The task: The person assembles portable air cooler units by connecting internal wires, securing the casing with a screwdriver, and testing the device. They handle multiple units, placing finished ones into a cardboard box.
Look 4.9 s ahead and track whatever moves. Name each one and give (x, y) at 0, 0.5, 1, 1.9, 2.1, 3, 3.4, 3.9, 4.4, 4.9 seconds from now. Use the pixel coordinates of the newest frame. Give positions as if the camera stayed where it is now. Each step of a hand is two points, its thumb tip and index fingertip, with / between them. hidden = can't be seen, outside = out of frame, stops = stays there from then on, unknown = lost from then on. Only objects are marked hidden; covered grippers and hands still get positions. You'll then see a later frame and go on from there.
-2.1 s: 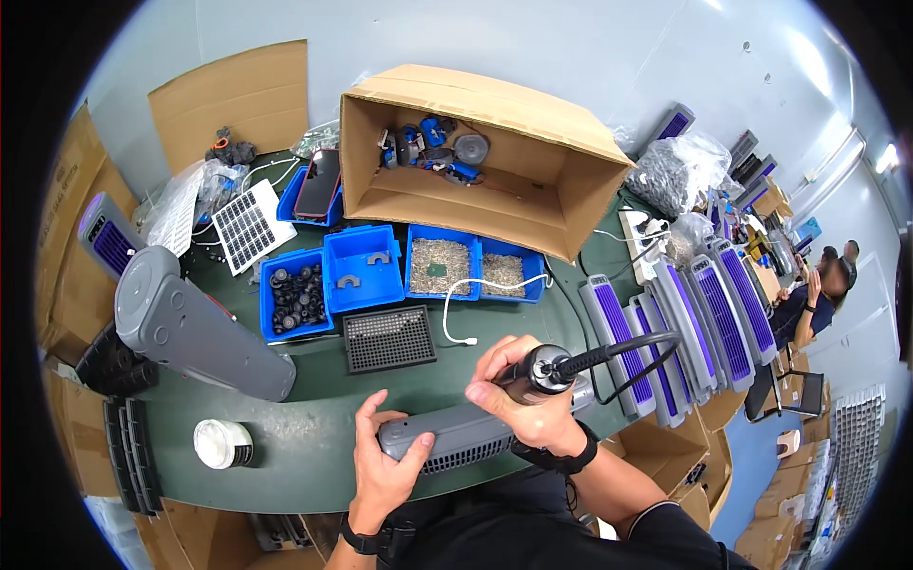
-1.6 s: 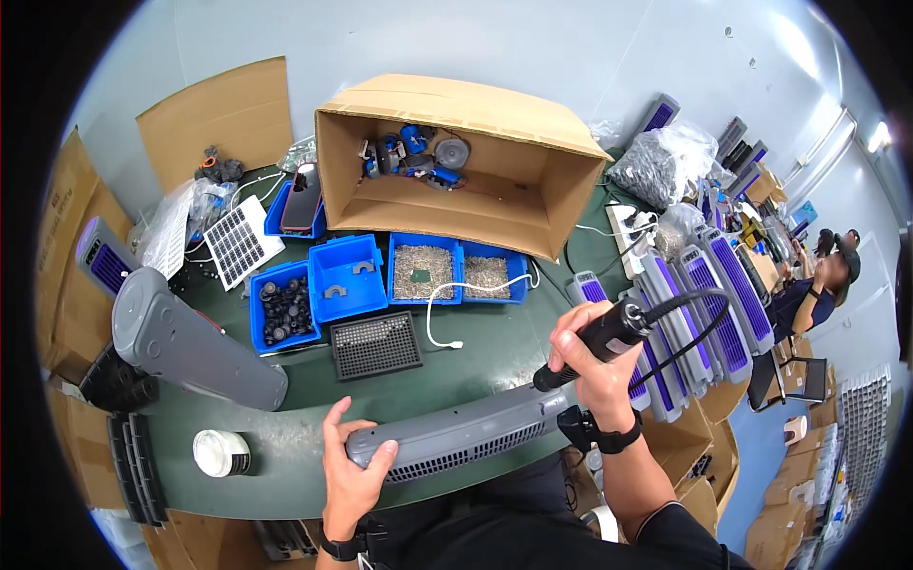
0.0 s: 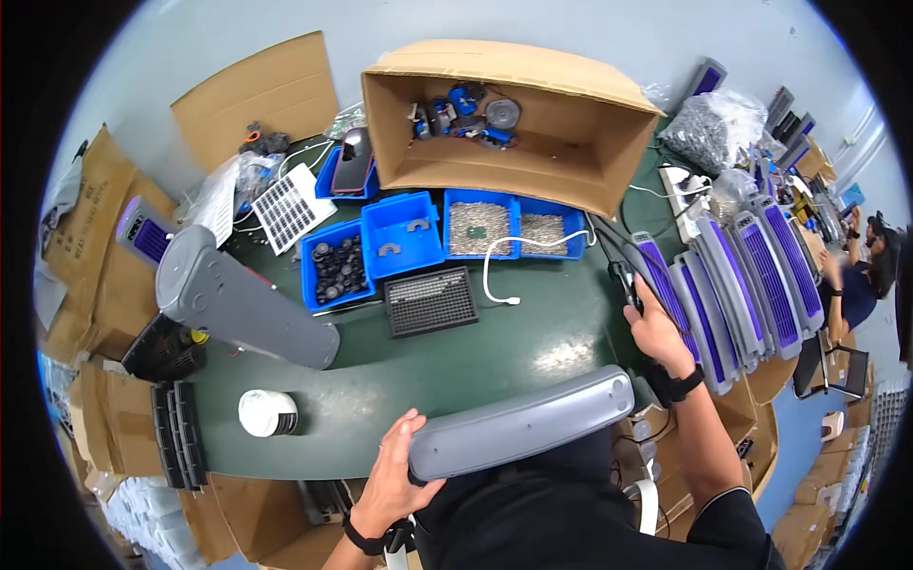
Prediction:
assembled gray and purple air cooler: (522, 426) (503, 383) (504, 384) (752, 448) (792, 453) (651, 451) (657, 449) (671, 417) (671, 417) (659, 411)
black corded electric screwdriver: (632, 292) (628, 313) stops
left hand: (436, 475)/(398, 422) (366, 377)/(406, 385) (377, 373)/(413, 401) (577, 461)/(582, 420) (586, 446)/(594, 419) (510, 402)/(502, 394) (514, 404)/(506, 394) (534, 411)/(532, 402) (593, 414)/(592, 367) (564, 412)/(565, 354)
right hand: (627, 310)/(638, 276) (602, 368)/(587, 331) (595, 380)/(591, 332) (835, 451)/(827, 383) (833, 486)/(847, 439) (641, 450)/(661, 451) (656, 440)/(665, 453) (659, 444)/(662, 451) (652, 425)/(655, 429) (644, 413)/(647, 416)

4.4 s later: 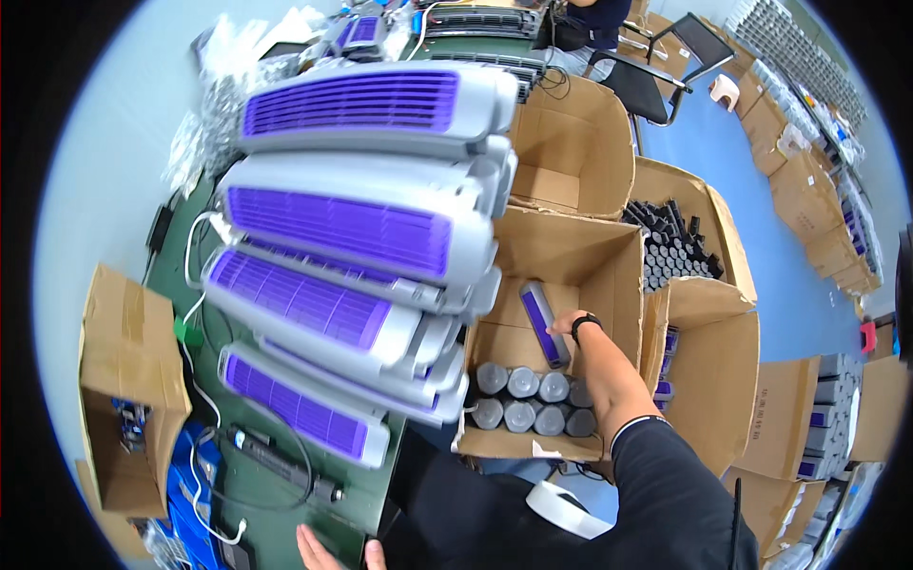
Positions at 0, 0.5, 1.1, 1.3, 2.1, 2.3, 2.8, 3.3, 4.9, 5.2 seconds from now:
assembled gray and purple air cooler: (544, 323) (539, 313) (537, 331) (528, 319) (492, 340) (493, 338) (491, 339) (497, 330) hidden hidden
gray front panel with purple grille: (300, 405) (300, 405) (300, 405) (300, 405) (300, 405) (300, 405) (300, 405) (300, 405) (315, 382) (296, 392)
right hand: (545, 335)/(557, 327) (535, 318)/(544, 313) (520, 341)/(536, 321) (516, 340)/(529, 318) (480, 367)/(487, 331) (479, 353)/(493, 330) (478, 362)/(488, 335) (486, 327)/(503, 325) (373, 429)/(346, 376) (347, 441)/(317, 375)

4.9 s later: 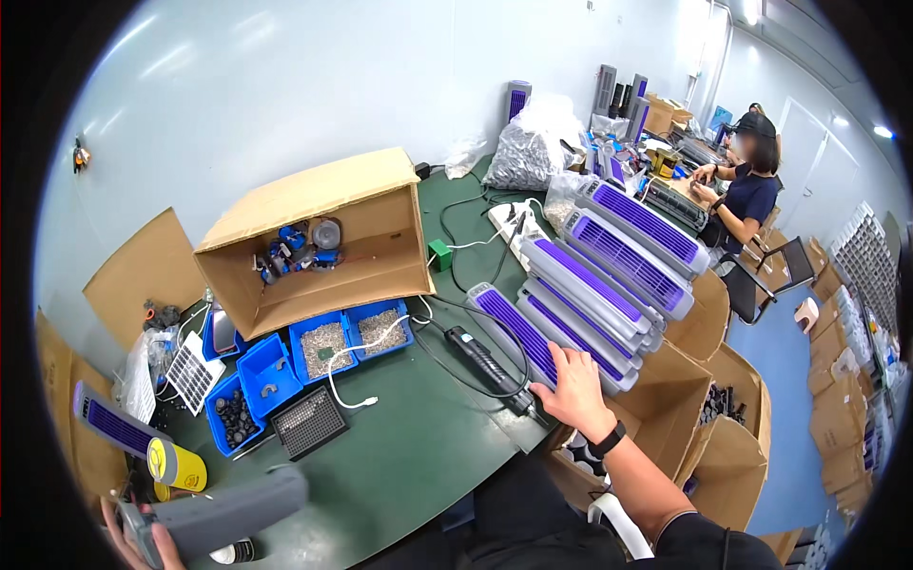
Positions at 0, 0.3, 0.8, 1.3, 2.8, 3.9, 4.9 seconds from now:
gray cooler rear housing with battery and wires: (221, 514) (336, 504) (341, 496) stops
gray front panel with purple grille: (524, 339) (507, 337) (522, 342) (477, 442) (429, 416) (442, 449) (446, 439)
left hand: (156, 521)/(109, 498) (262, 547)/(215, 503) (390, 524)/(313, 484) (445, 495)/(433, 481) (340, 522)/(345, 521) (376, 511)/(384, 519) (381, 503)/(386, 511)
right hand: (538, 389)/(554, 344) (519, 386)/(538, 333) (556, 429)/(559, 357) (534, 565)/(457, 500) (397, 511)/(384, 417) (417, 540)/(396, 436) (415, 528)/(401, 428)

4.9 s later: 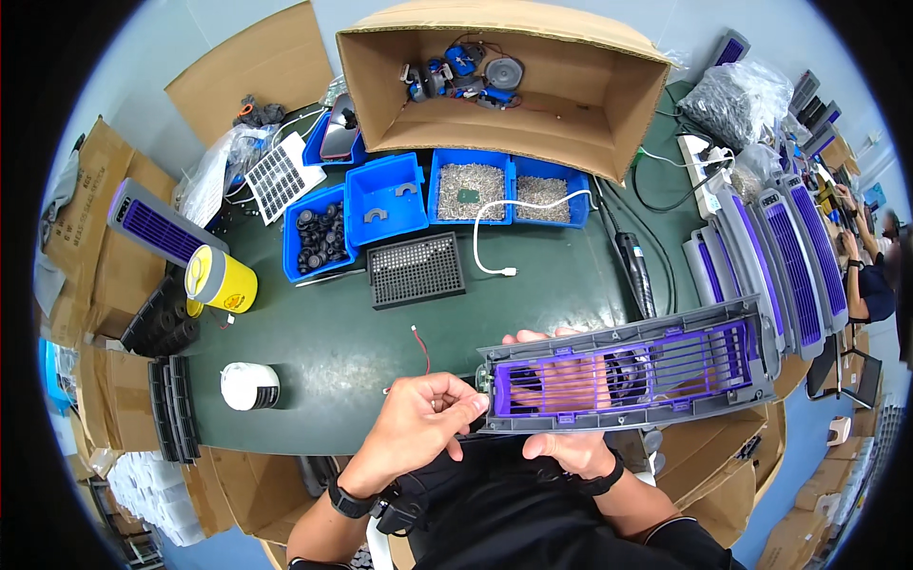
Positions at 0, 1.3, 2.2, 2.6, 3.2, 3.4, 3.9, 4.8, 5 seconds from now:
gray front panel with purple grille: (625, 373) (625, 377) (626, 374) (622, 373) (610, 382) (612, 381) (613, 382) (612, 422) (610, 411)
left hand: (482, 400)/(480, 409) (477, 400)/(451, 376) (478, 397)/(455, 368) (363, 411)/(359, 384) (435, 419)/(433, 398) (450, 400)/(450, 391) (449, 411)/(453, 404) (456, 408)/(456, 389) (426, 402)/(420, 371)
right hand: (527, 457)/(560, 329) (519, 465)/(559, 331) (523, 453)/(560, 330) (504, 462)/(553, 330) (482, 463)/(532, 341) (480, 465)/(523, 346) (487, 469)/(535, 340) (478, 487)/(520, 357) (472, 475)/(519, 352)

